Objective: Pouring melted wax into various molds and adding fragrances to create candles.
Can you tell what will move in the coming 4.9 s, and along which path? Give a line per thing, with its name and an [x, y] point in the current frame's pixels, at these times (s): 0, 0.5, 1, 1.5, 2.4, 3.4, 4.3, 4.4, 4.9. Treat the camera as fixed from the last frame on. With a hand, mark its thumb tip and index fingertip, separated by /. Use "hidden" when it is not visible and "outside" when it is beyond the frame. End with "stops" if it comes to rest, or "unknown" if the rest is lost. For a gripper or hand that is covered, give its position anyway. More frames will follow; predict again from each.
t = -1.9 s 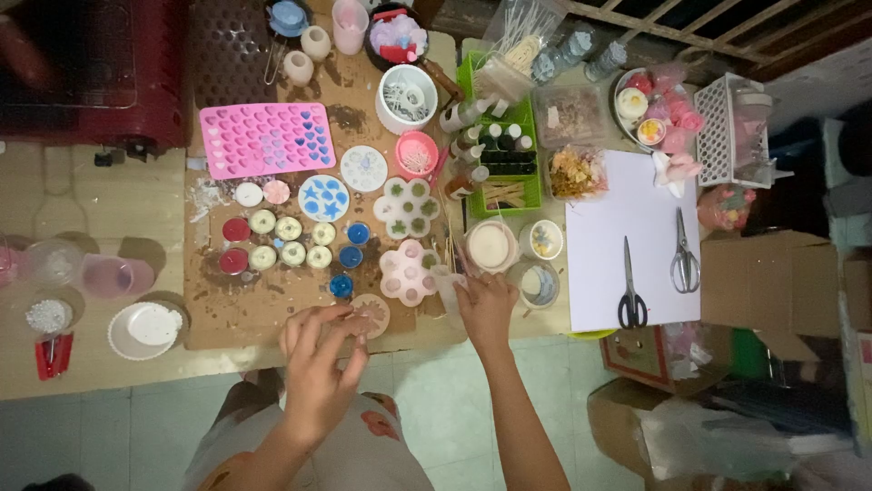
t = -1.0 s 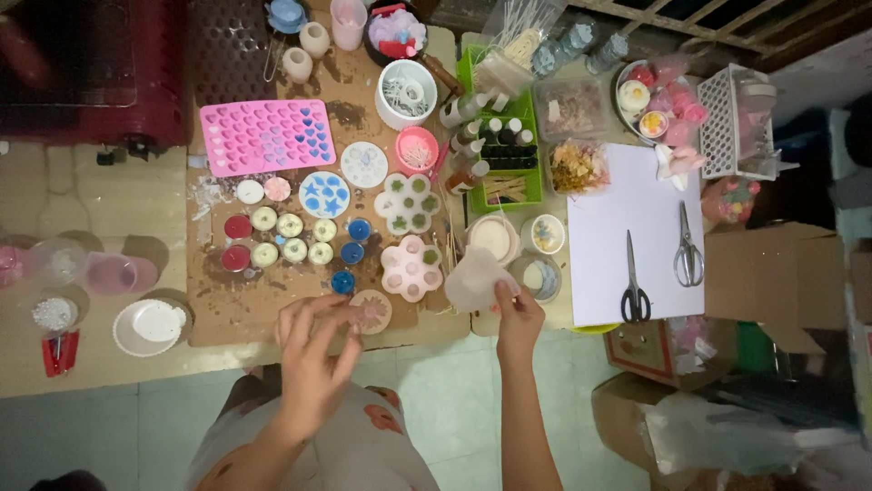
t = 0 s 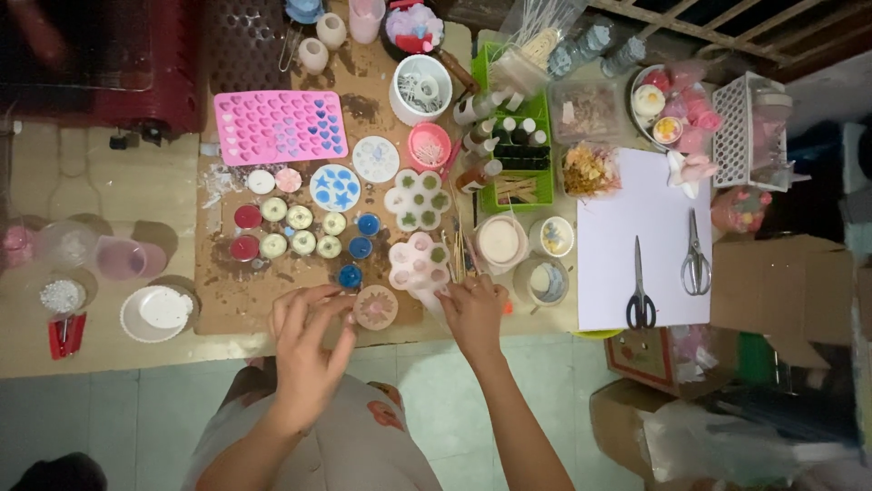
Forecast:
translucent plastic measuring cup: [432, 293] [430, 294] [429, 295] [440, 306] [494, 292] [489, 302] [448, 305] stops
left hand: [353, 326]/[350, 299] [351, 321]/[345, 299] [351, 322]/[347, 300] [352, 324]/[348, 301] [363, 335]/[362, 314] [335, 321]/[332, 301] [336, 324]/[333, 303] stops
right hand: [438, 295]/[445, 288] [436, 295]/[439, 291] [435, 295]/[438, 292] [446, 298]/[453, 286] [530, 293]/[526, 295] [503, 297]/[510, 296] [454, 303]/[461, 295] stops

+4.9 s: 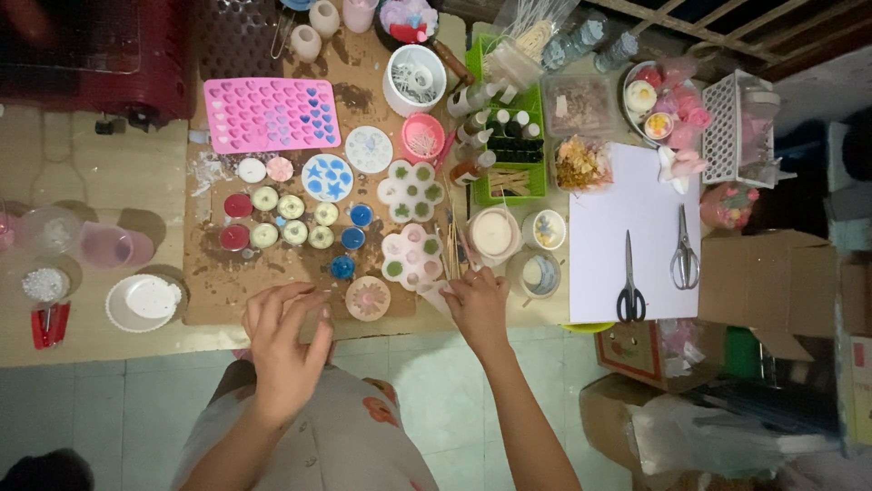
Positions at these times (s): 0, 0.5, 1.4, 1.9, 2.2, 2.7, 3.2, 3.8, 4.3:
translucent plastic measuring cup: [437, 296] [438, 297] [434, 290] [434, 290] [440, 287] [386, 203] [123, 175] [112, 303] [117, 241]
left hand: [328, 315]/[323, 297] [327, 316]/[325, 294] [324, 313]/[322, 292] [300, 323]/[294, 300] [239, 350]/[235, 328] [186, 361]/[177, 334] outside [166, 374]/[164, 353] [158, 291]/[177, 276]
right hand: [444, 294]/[448, 289] [446, 291]/[449, 288] [436, 283]/[441, 283] [436, 277]/[441, 277] [449, 277]/[469, 286] [422, 225]/[428, 211] [128, 193]/[137, 192] [123, 311]/[131, 303] [109, 270]/[132, 249]

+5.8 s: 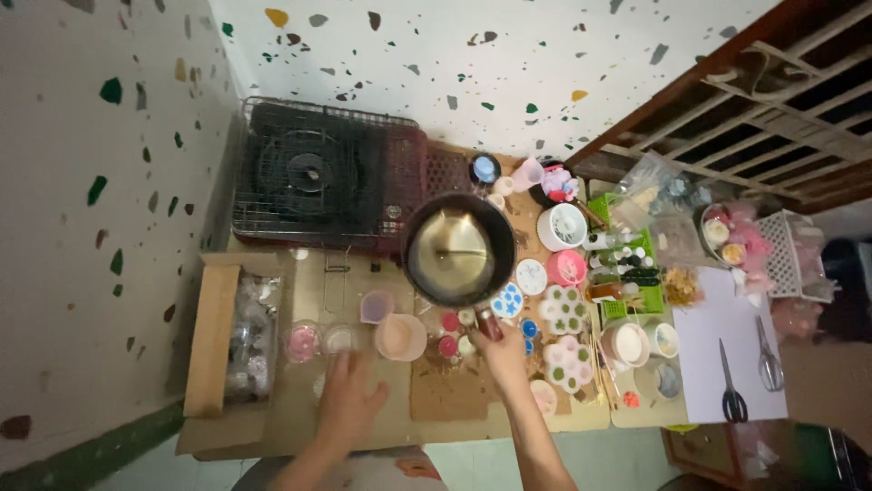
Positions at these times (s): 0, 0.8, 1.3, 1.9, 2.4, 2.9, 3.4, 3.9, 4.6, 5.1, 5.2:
translucent plastic measuring cup: [401, 337] [401, 337] [401, 337] [401, 337] [401, 337] [401, 337] [394, 335] [478, 367] [612, 401] [602, 404] [601, 404]
black saucepan with wooden handle: [458, 250] [453, 308] [454, 309] [410, 234] [329, 148] [317, 153] stops
left hand: [382, 385]/[369, 356] [382, 354]/[379, 321] [380, 355]/[377, 319] [368, 357]/[363, 329] [367, 394]/[374, 373] [387, 402]/[370, 351] [390, 369]/[370, 333] [399, 378]/[381, 344] [556, 387]/[557, 371] [566, 392]/[567, 372] [567, 394]/[568, 373]
right hand: [474, 335]/[480, 343] [476, 385]/[479, 384] [476, 386]/[481, 394] [436, 312]/[436, 317] [351, 221]/[355, 227] [449, 337]/[445, 326] [405, 351]/[404, 345] [500, 387]/[501, 381] [629, 400]/[634, 395] [615, 397]/[619, 393] [615, 396]/[618, 395]

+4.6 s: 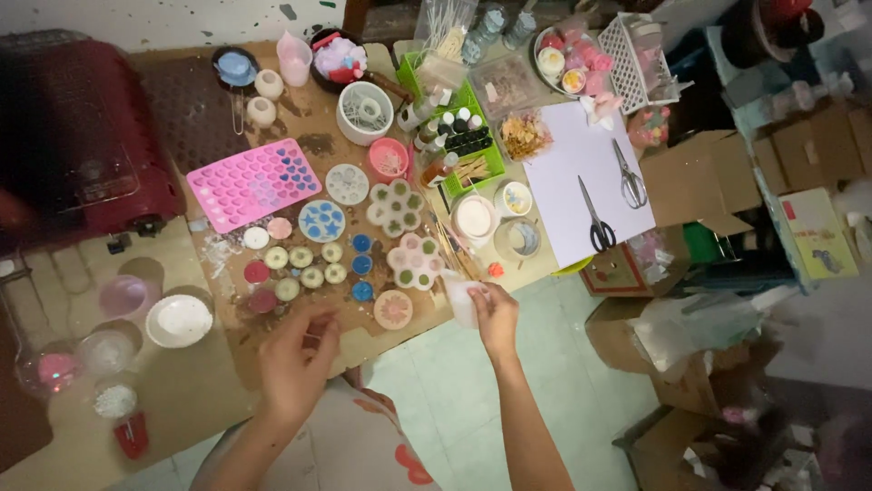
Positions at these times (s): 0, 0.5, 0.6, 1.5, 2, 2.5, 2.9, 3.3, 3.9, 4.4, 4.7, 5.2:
translucent plastic measuring cup: [462, 299] [455, 304] [455, 304] [454, 303] [453, 304] [453, 304] [454, 304] [454, 305] [455, 304] [455, 305] [457, 303] [371, 311]
left hand: [332, 330]/[333, 310] [345, 332]/[344, 307] [346, 334]/[345, 309] [348, 339]/[347, 325] [344, 343]/[345, 322] [345, 345]/[347, 325] [344, 345]/[345, 326] [344, 343]/[346, 325] [342, 343]/[344, 324] [339, 347]/[343, 328] [326, 350]/[327, 334] [219, 394]/[220, 363]
right hand: [472, 293]/[478, 285] [462, 294]/[466, 288] [461, 294]/[466, 290] [457, 291]/[462, 286] [456, 290]/[460, 286] [457, 290]/[462, 289] [457, 291]/[463, 288] [458, 291]/[462, 287] [458, 290]/[465, 286] [460, 293]/[464, 285] [467, 302]/[472, 295] [400, 324]/[401, 302]

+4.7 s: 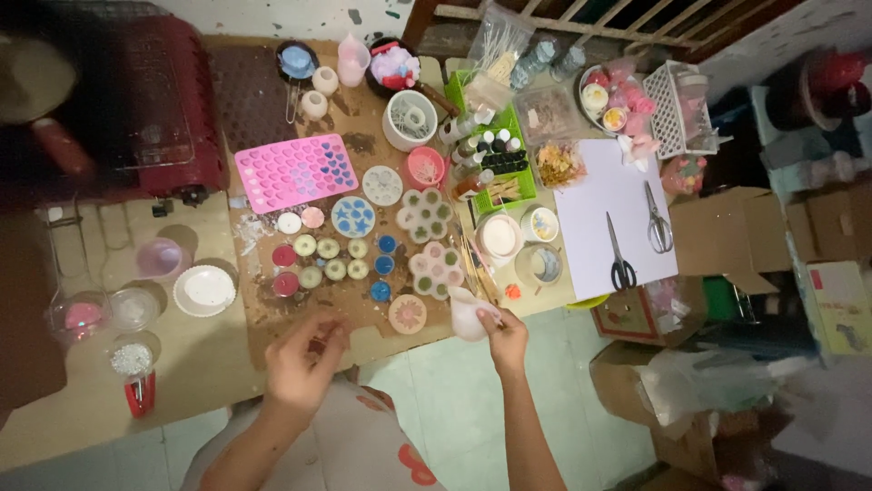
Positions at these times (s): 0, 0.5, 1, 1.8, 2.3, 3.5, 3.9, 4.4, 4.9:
translucent plastic measuring cup: [469, 315] [392, 303] [206, 290] stops
black saucepan with wooden handle: [30, 74] [30, 74] [30, 74] [31, 56] [47, 55] [281, 238] [274, 247] [266, 231] [112, 119]
left hand: [339, 337]/[342, 322] [230, 362]/[236, 333] [16, 380]/[16, 356] [165, 324]/[149, 281] [135, 360]/[108, 313] [171, 323]/[156, 281] [178, 325]/[162, 289] [153, 322]/[136, 291] [109, 327]/[92, 296]
right hand: [479, 315]/[485, 309] [417, 322]/[421, 299] [229, 290]/[234, 272] [50, 133]/[103, 152] [70, 158]/[97, 167] [305, 319]/[312, 319] [307, 325]/[315, 327] [296, 316]/[301, 317] [162, 218]/[164, 222]

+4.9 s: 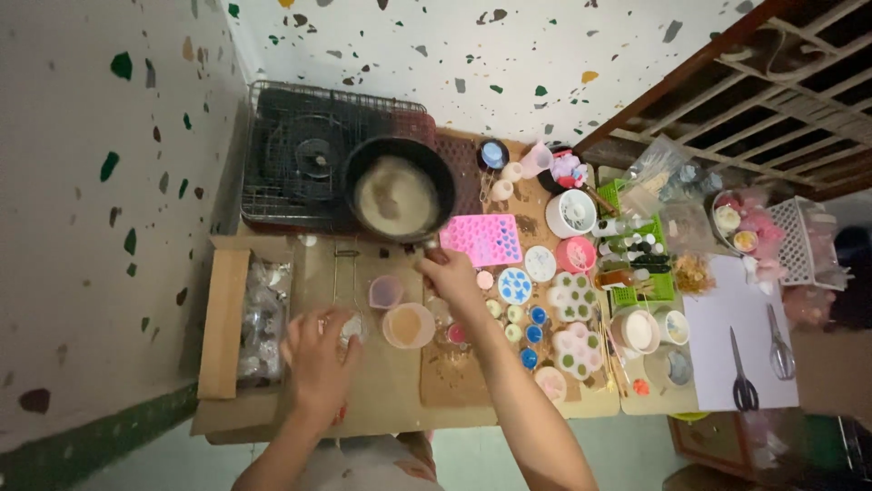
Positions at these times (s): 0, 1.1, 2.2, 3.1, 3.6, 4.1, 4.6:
black saucepan with wooden handle: [399, 190] [342, 140] stops
amber fragrance bottle: [617, 278] [618, 267] [575, 412] [616, 423] [634, 442] [649, 424] [622, 406]
left hand: [356, 343]/[350, 316] [360, 337]/[362, 337] [566, 440]/[557, 387] [606, 437]/[605, 403] [604, 465]/[595, 432] [613, 447]/[628, 398] [574, 415]/[585, 374]
right hand: [419, 267]/[419, 270] [595, 269]/[611, 258] [617, 420]/[626, 423] [650, 390]/[660, 401] [693, 439]/[712, 449] [704, 472]/[709, 431] [681, 454]/[684, 407]

